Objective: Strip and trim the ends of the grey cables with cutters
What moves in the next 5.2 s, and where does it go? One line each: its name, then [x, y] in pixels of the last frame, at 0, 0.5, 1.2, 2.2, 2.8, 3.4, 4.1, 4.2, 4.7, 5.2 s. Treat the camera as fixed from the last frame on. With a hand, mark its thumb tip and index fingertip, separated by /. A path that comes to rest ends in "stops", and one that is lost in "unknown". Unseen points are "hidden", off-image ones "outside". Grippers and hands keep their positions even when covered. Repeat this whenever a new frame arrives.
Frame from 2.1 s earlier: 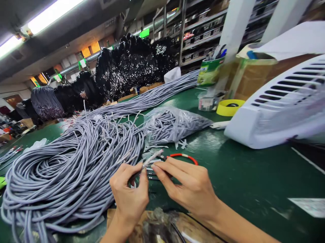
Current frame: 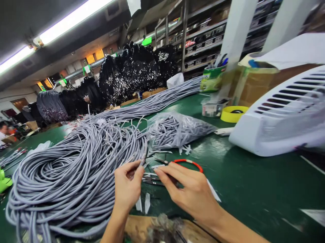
short grey cable with stripped end: [141, 164] [149, 169] [135, 164] [148, 172] [148, 171] [144, 171] [145, 163] [146, 163] [149, 170] [137, 164]
left hand: [145, 166]/[146, 162] [151, 172]/[154, 168] [143, 162]/[145, 168] [145, 173]/[151, 175] [146, 173]/[151, 166] [143, 172]/[148, 165] [143, 165]/[151, 165] [145, 167]/[152, 165] [150, 171]/[154, 170] [143, 162]/[144, 177]
right hand: [159, 171]/[156, 177] [157, 166]/[156, 177] [159, 163]/[158, 168] [159, 174]/[153, 175] [159, 173]/[154, 178] [150, 177]/[146, 183] [154, 165]/[153, 169] [155, 164]/[153, 168] [158, 173]/[153, 179] [156, 162]/[154, 170]

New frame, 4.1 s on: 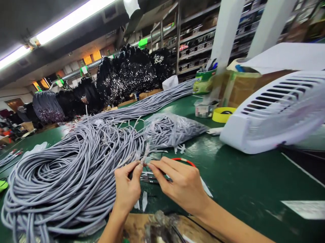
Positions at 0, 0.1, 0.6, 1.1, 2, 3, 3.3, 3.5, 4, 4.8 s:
short grey cable with stripped end: [142, 162] [143, 162] [146, 168] [135, 163] [131, 160] [139, 162] [145, 165] [132, 158] [142, 164] [135, 168]
thin black wire piece: hidden hidden hidden hidden hidden [162, 174] [169, 183] [167, 176] [164, 162] [158, 162]
left hand: [140, 164]/[148, 164] [142, 166]/[149, 164] [146, 170]/[151, 169] [140, 161]/[141, 175] [138, 159]/[138, 170] [144, 164]/[143, 177] [147, 166]/[146, 179] [138, 161]/[140, 169] [149, 166]/[144, 165] [131, 156]/[130, 166]
right hand: [151, 164]/[149, 167] [152, 163]/[149, 167] [154, 171]/[149, 178] [152, 161]/[150, 169] [148, 195]/[145, 202] [148, 165]/[147, 178] [151, 171]/[149, 181] [153, 201]/[155, 207] [150, 160]/[148, 164] [146, 160]/[146, 165]

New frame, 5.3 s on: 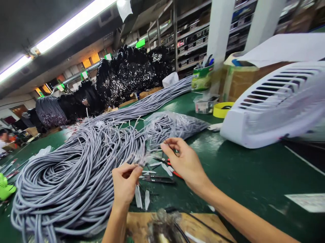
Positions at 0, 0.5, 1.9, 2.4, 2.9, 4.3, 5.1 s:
short grey cable with stripped end: [137, 165] [139, 168] [153, 170] [147, 167] [138, 168] [140, 166] [142, 168]
thin black wire piece: hidden hidden hidden hidden [168, 204] [167, 180] [168, 180]
left hand: [144, 166]/[145, 170] [138, 170]/[141, 169] [158, 176]/[154, 178] [150, 170]/[138, 174] [140, 161]/[134, 161] [142, 168]/[144, 162] [142, 170]/[145, 165]
right hand: [157, 146]/[162, 147] [152, 164]/[152, 169] [160, 151]/[161, 161] [145, 171]/[146, 168] [151, 182]/[145, 186] [152, 169]/[148, 181] [151, 169]/[153, 183]

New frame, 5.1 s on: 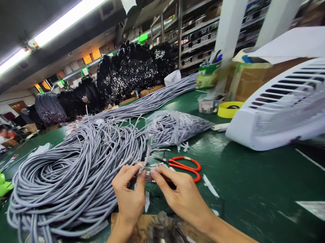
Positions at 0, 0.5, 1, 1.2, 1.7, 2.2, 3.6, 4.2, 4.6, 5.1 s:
short grey cable with stripped end: [142, 169] [140, 175] [144, 179] [142, 183] [145, 180] [148, 171] [137, 174] [141, 172] [144, 172] [146, 173]
thin black wire piece: [170, 182] [174, 178] [169, 173] [166, 172] [162, 168] [168, 160] [164, 178] hidden hidden hidden
left hand: [142, 171]/[145, 166] [149, 171]/[147, 173] [147, 168]/[145, 175] [141, 168]/[143, 173] [133, 162]/[130, 168] [160, 180]/[154, 169] [137, 163]/[143, 168] [141, 174]/[146, 170] [139, 175]/[148, 175] [140, 176]/[148, 176]
right hand: [152, 170]/[153, 185] [155, 165]/[155, 178] [160, 151]/[163, 164] [177, 137]/[184, 148] [146, 168]/[149, 175] [152, 156]/[156, 168] [147, 171]/[148, 178] [186, 144]/[188, 142] [164, 174]/[161, 179] [169, 172]/[160, 177]

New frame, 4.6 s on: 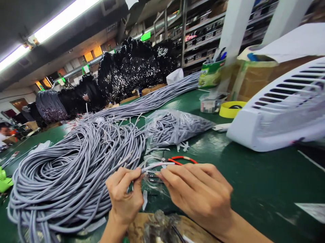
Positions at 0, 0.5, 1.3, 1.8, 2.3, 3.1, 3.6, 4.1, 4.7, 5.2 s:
short grey cable with stripped end: [142, 171] [144, 172] [156, 173] [154, 172] [146, 169] [130, 166] [128, 173] [125, 174] [149, 172] [149, 175]
thin black wire piece: hidden hidden hidden hidden hidden [164, 180] [161, 172] [166, 175] stops
left hand: [136, 174]/[146, 174] [138, 175]/[146, 175] [147, 179]/[158, 178] [146, 183]/[156, 194] [144, 174]/[131, 176] [132, 162]/[139, 165] [123, 158]/[129, 167] [106, 154]/[111, 163] [150, 173]/[151, 174] [150, 176]/[158, 173]
right hand: [162, 173]/[158, 178] [166, 171]/[158, 176] [158, 163]/[161, 171] [154, 154]/[162, 161] [147, 184]/[140, 169] [148, 169]/[148, 174] [146, 170]/[147, 176] [148, 169]/[150, 174] [156, 154]/[148, 158] [149, 164]/[168, 178]

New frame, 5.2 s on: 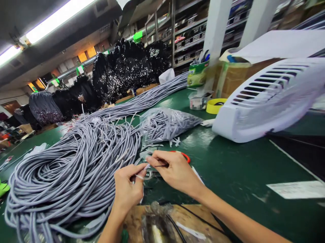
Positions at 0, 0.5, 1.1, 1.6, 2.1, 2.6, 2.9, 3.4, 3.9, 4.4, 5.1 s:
short grey cable with stripped end: [144, 169] [132, 162] [145, 167] [134, 163] [142, 164] [138, 166] [141, 167] [144, 170] [139, 169] [136, 167] [135, 160]
thin black wire piece: [160, 166] [141, 161] hidden hidden hidden hidden hidden hidden [151, 157] [161, 157] hidden
left hand: [146, 171]/[152, 167] [134, 160]/[139, 161] [145, 165]/[150, 165] [135, 161]/[142, 163] [142, 164]/[146, 159] [141, 168]/[144, 159] [142, 169]/[145, 159] [142, 169]/[150, 166] [138, 168]/[143, 169] [136, 163]/[142, 172] [134, 158]/[133, 164]
right hand: [143, 159]/[161, 171] [142, 163]/[144, 175] [155, 150]/[159, 165] [141, 168]/[148, 183] [149, 161]/[154, 176] [149, 165]/[155, 183] [147, 165]/[155, 182] [148, 162]/[151, 167] [145, 164]/[147, 171] [148, 159]/[154, 170] [142, 160]/[140, 150]

